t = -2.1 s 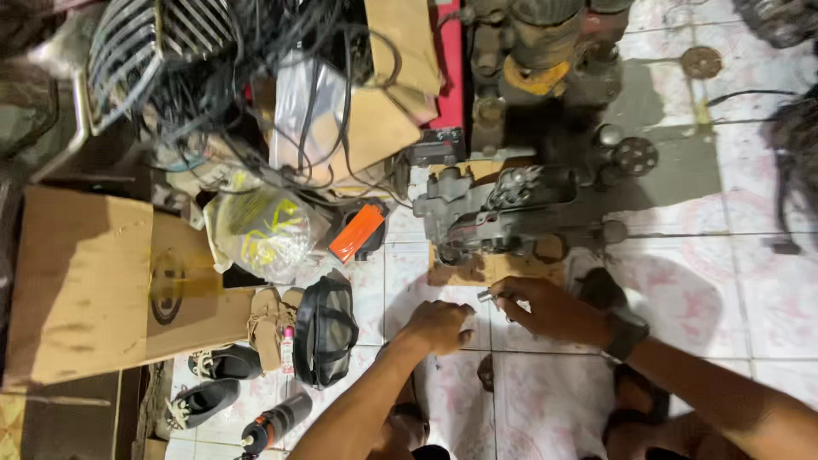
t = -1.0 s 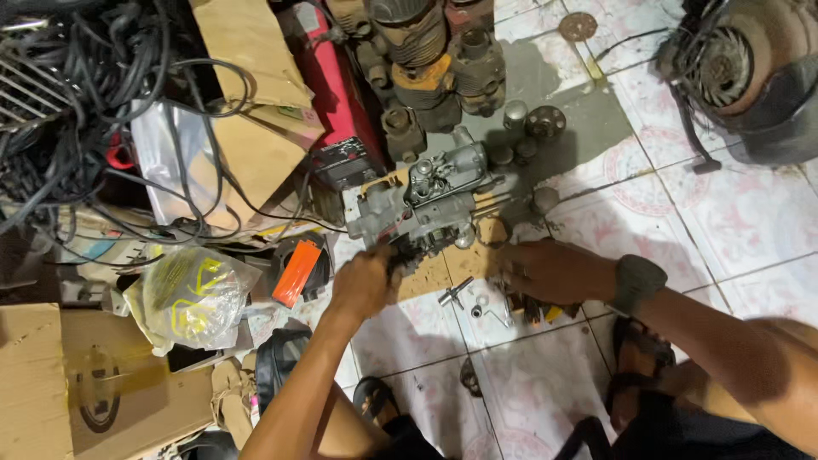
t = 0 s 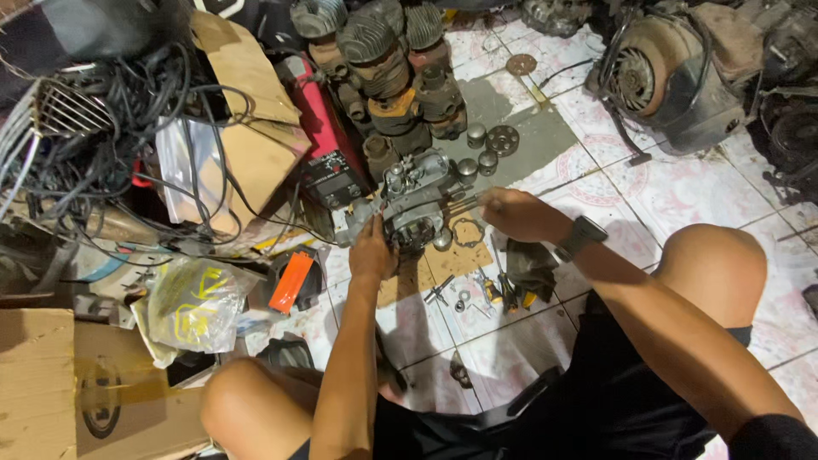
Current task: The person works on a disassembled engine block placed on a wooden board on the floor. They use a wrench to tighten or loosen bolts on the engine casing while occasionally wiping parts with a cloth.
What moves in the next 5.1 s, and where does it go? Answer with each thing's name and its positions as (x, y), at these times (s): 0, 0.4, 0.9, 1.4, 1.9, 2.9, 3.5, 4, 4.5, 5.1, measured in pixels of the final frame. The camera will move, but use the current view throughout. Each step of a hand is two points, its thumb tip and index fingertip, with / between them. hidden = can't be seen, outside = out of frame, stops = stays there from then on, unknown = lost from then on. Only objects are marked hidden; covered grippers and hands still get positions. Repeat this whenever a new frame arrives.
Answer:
long screwdriver with dark handle: hidden hidden hidden hidden hidden (486, 290) (506, 269) (467, 277) (425, 269) (426, 266)
left hand: (395, 249)/(377, 216) (378, 225)/(374, 216) (378, 223)/(370, 216) (378, 210)/(365, 194) (377, 229)/(383, 223) (453, 287)/(455, 286) (451, 273)/(455, 271) (433, 239)/(435, 246) (400, 222)/(411, 214) (404, 218)/(410, 215)
right hand: (484, 205)/(481, 208) (460, 186)/(457, 186) (494, 208)/(495, 224) (487, 278)/(492, 275) (488, 292)/(494, 291) (500, 278)/(509, 280) (496, 281)/(509, 276) (459, 263)/(468, 265) (426, 267)/(425, 273) (430, 266)/(430, 274)

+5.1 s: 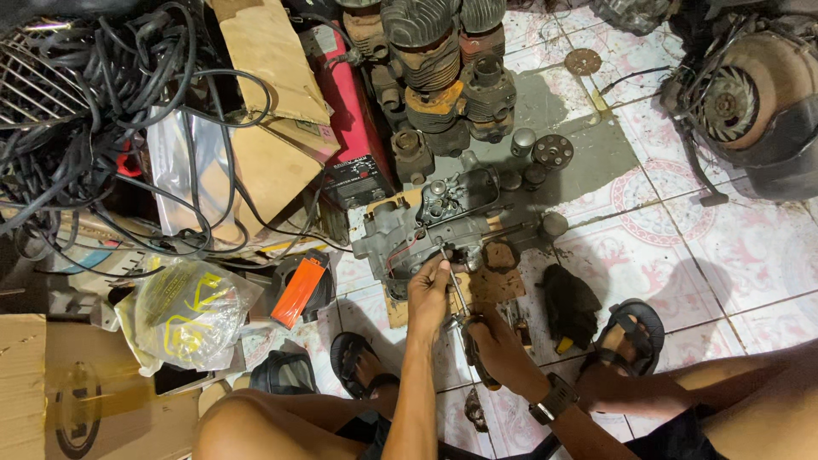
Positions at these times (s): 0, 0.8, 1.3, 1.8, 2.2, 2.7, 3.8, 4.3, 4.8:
long screwdriver with dark handle: (469, 325) (465, 323) (463, 323) (482, 322) (477, 339) (497, 294) (637, 209) (657, 188) (716, 161)
dark dirty cloth: (570, 305) (570, 305) (570, 305) (570, 305) (570, 305) (578, 291) (684, 258) (709, 246) (767, 244)
left hand: (448, 262)/(455, 255) (407, 247)/(391, 226) (419, 244)/(410, 227) (466, 291)/(463, 290) (483, 313)/(493, 328) (515, 297)/(509, 308) (704, 215)/(688, 226) (676, 200)/(667, 194) (738, 165)/(730, 167)
right hand: (475, 326)/(473, 334) (466, 321)/(458, 304) (462, 321)/(454, 299) (487, 333)/(474, 323) (528, 327)/(534, 316) (601, 285)/(606, 278) (693, 298)/(727, 247) (795, 265)/(805, 251) outside

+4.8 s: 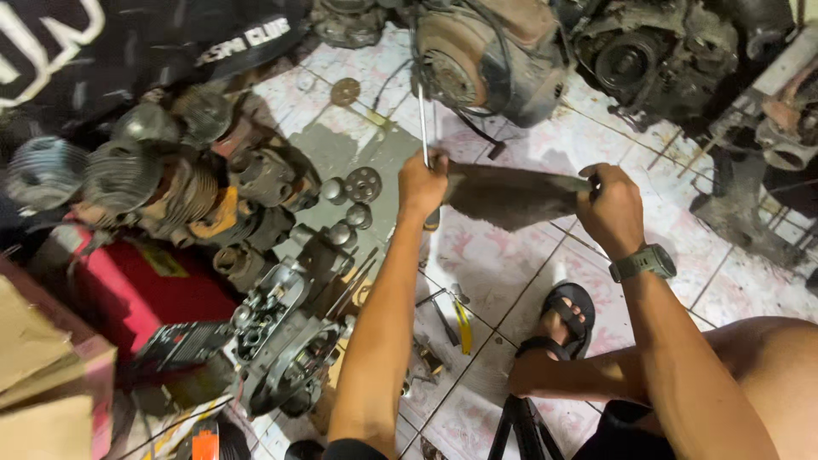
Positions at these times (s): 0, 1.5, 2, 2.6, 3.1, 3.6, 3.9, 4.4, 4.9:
long screwdriver with dark handle: (427, 161) (427, 257) (405, 320) (400, 330) (400, 345) (394, 374) (369, 393) (355, 423) (319, 450)
dark dirty cloth: (514, 195) (498, 235) (502, 240) (492, 240) (483, 243) stops
left hand: (441, 157)/(442, 157) (432, 261)/(431, 261) (414, 315)/(416, 314) (413, 320)/(415, 330) (407, 334)/(412, 340) (398, 360)/(399, 363) (370, 381)/(388, 378) (316, 384)/(330, 373) (256, 401)/(274, 391)
right hand: (586, 189)/(583, 175) (488, 305)/(479, 290) (443, 266)/(451, 266) (429, 275)/(421, 258) (447, 292)/(452, 281) (427, 337)/(429, 327) (411, 337)/(414, 337) (361, 435)/(368, 440) outside

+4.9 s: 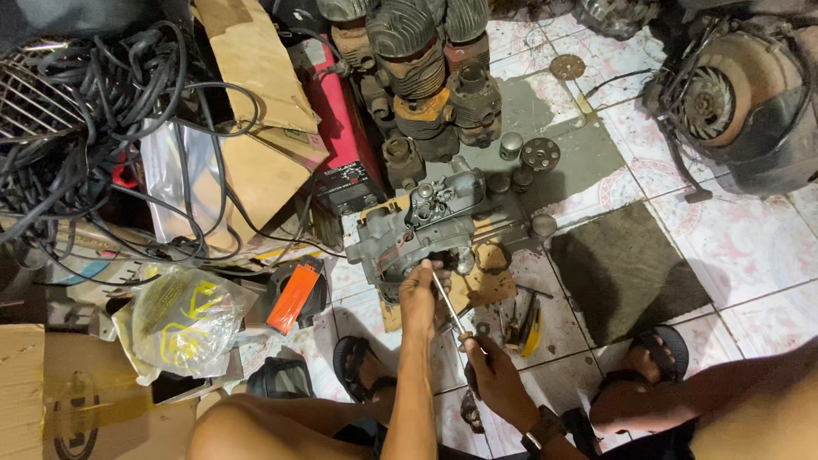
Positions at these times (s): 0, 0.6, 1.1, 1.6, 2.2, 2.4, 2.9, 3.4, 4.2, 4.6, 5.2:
long screwdriver with dark handle: (461, 332) (455, 320) (453, 318) (450, 317) (447, 310) (446, 307) (452, 312) stops
left hand: (428, 263)/(442, 266) (438, 263)/(440, 249) (434, 260)/(437, 250) (388, 242)/(383, 244) (397, 235)/(407, 228) (396, 234)/(405, 231) (410, 253)/(417, 273) (440, 263)/(438, 266) stops
right hand: (468, 341)/(458, 356) (463, 322)/(462, 347) (463, 317)/(445, 338) (459, 318)/(451, 346) (453, 318)/(436, 331) (450, 318)/(444, 334) (463, 315)/(450, 343) (461, 321)/(453, 342) (460, 320)/(453, 343) (458, 325)/(451, 332) (455, 330)/(449, 327)

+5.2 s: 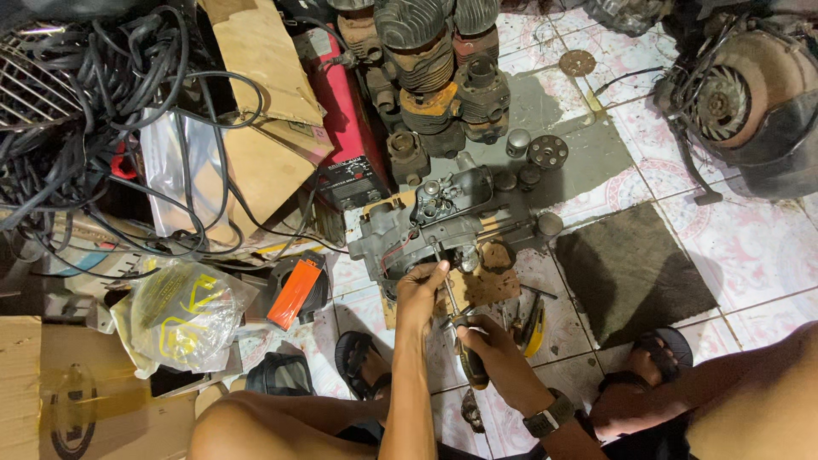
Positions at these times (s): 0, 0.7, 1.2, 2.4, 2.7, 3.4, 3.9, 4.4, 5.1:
right hand: (462, 332)/(456, 328) (474, 320)/(462, 345) (463, 329)/(459, 337) (474, 321)/(461, 339) (464, 328)/(467, 344) (466, 324)/(474, 347) (469, 324)/(465, 338) (466, 325)/(458, 341) (468, 328)/(460, 347)

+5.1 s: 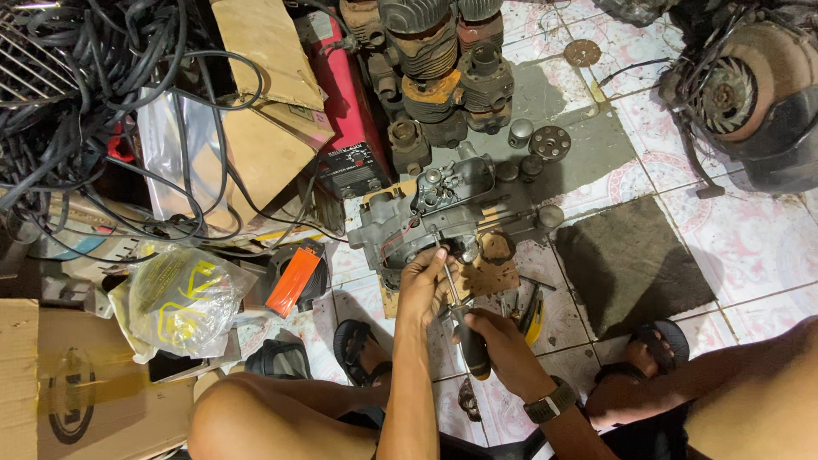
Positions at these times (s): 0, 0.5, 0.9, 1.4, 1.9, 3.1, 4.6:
left hand: (444, 254)/(447, 250) (444, 250)/(448, 250) (444, 252)/(450, 249) (449, 252)/(450, 251) (447, 247)/(452, 248) (443, 249)/(446, 252) (435, 235)/(445, 234)
right hand: (469, 316)/(460, 335) (468, 315)/(459, 333) (468, 315)/(459, 330) (466, 316)/(460, 329) (464, 313)/(458, 317) (462, 310)/(453, 316) (460, 295)/(454, 315)

